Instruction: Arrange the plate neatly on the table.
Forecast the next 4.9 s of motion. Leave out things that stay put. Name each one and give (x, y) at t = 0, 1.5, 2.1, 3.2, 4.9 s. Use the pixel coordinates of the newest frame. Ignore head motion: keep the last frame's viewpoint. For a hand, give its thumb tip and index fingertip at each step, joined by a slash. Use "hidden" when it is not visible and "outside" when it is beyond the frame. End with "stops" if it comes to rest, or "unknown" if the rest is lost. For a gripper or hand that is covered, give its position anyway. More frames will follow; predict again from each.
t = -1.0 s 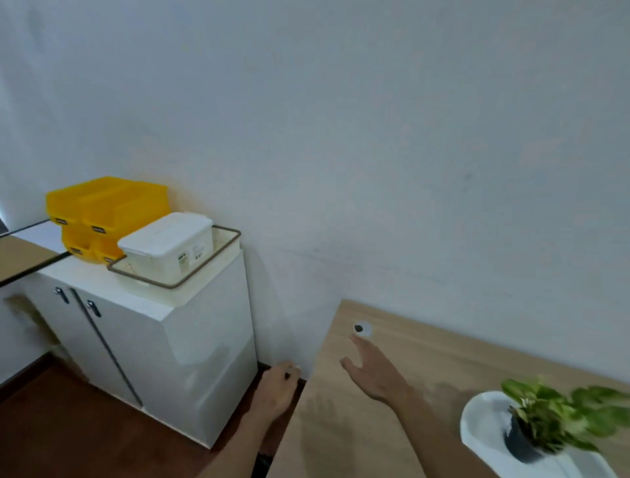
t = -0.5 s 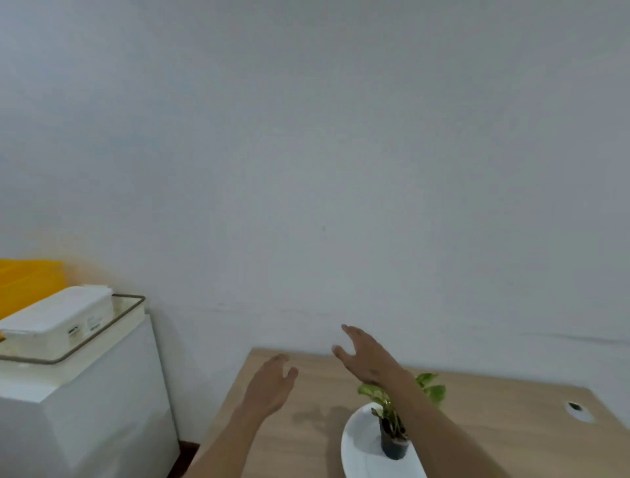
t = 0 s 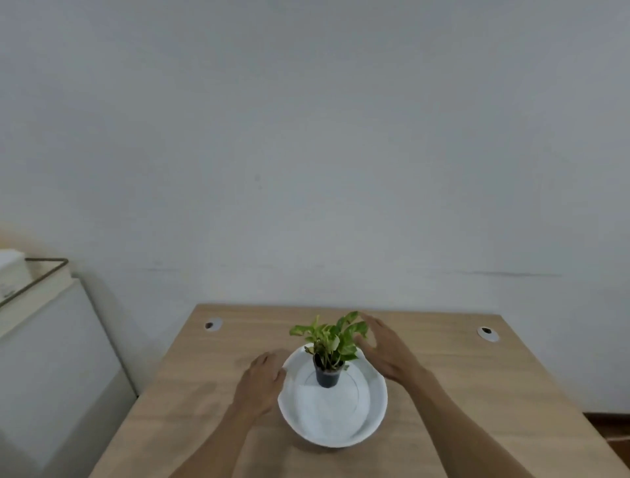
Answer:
small leaf scrap: (346, 368) hidden hidden (271, 399) hidden
left hand: (281, 366)/(277, 351) (284, 396)/(284, 387) (284, 397)/(279, 388) (266, 400)/(272, 400) outside
right hand: (356, 335)/(363, 313) (357, 379)/(356, 365) (351, 373)/(345, 371) (273, 399)/(273, 403) unknown

